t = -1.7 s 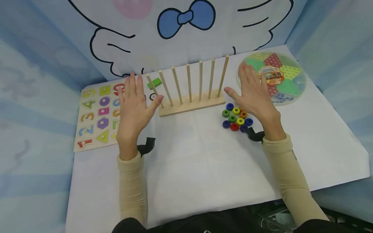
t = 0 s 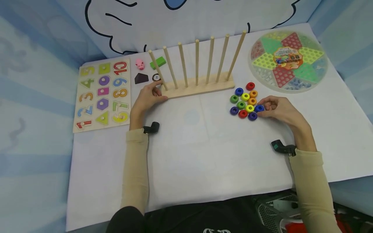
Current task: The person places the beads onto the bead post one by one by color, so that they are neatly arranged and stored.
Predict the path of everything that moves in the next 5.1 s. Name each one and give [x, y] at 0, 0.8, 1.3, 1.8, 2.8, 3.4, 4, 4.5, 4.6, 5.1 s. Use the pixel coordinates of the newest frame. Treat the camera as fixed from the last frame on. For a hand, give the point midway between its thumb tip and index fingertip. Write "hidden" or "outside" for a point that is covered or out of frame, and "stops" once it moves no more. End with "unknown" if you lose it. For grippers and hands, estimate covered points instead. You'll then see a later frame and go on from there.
blue wooden bead: [259, 109] [245, 79] [177, 52] [153, 55] [157, 68] [167, 92] stops
blue wooden bead: [239, 92] [239, 92] [239, 92] [239, 92] [239, 92] [239, 92] [240, 95] [240, 93] [240, 92] [212, 70]
right hand: [258, 109] [243, 82] [177, 56] [150, 57] [160, 73] [237, 78] [240, 95] [241, 94] [240, 93] [213, 71]

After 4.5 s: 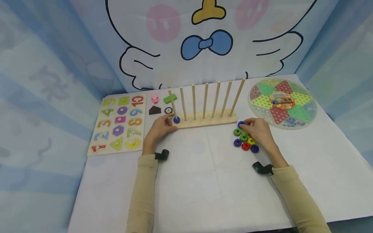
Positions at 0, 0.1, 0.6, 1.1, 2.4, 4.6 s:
blue wooden bead: [241, 124] [241, 123] [216, 102] [173, 82] [176, 117] [176, 117]
orange wooden bead: [253, 127] [253, 127] [253, 127] [253, 127] [253, 127] [246, 106]
right hand: [242, 124] [242, 123] [218, 102] [175, 83] [252, 104] [244, 106]

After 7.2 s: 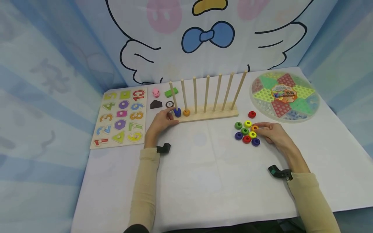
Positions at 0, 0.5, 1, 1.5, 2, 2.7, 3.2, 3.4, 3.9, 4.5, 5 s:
orange wooden bead: [255, 127] [222, 102] [186, 74] [184, 96] [186, 109] stops
yellow wooden bead: [252, 135] [252, 135] [252, 135] [252, 135] [252, 135] [252, 132] [218, 86] [199, 72] [194, 75] [195, 111] [195, 111]

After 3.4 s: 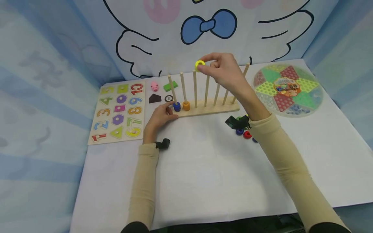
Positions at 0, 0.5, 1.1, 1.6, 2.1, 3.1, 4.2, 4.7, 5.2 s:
yellow wooden bead: [200, 65] [194, 68] [195, 106] stops
yellow wooden bead: [249, 119] [249, 119] [249, 119] [249, 118] [240, 101] [194, 70] [196, 103] stops
red wooden bead: [254, 109] [254, 109] [254, 109] [254, 109] [254, 109] [254, 109] [254, 109] [253, 108] [225, 66]
right hand: [201, 67] [194, 69] [249, 111] [248, 118] [239, 101] [195, 72] [254, 105] [254, 108] [226, 69]

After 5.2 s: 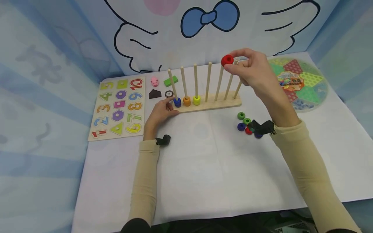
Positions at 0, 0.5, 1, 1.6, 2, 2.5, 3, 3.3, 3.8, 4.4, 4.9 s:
red wooden bead: [227, 61] [210, 61] [206, 100] stops
red wooden bead: [248, 131] [248, 131] [248, 131] [248, 131] [248, 130] [249, 130] [223, 69] [213, 58] [209, 73] [206, 97] [206, 97]
right hand: [229, 64] [211, 62] [227, 69] [252, 123] [250, 127] [250, 129] [225, 72] [214, 59] [214, 62] [258, 120] [256, 133]

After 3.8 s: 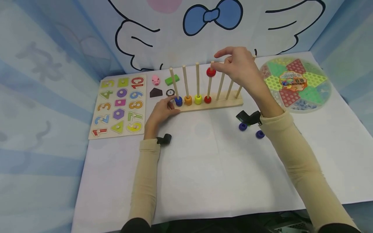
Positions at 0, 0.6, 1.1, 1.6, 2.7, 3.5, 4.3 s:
red wooden bead: [211, 72] [208, 96] stops
dark purple wooden bead: [260, 135] [260, 135] [260, 133] [256, 111] [221, 81] [217, 98] [217, 98]
dark purple wooden bead: [242, 127] [242, 127] [242, 127] [242, 127] [242, 127] [243, 126] [235, 54]
right hand: [217, 61] [260, 120] [258, 133] [253, 109] [239, 68] [241, 126] [235, 56]

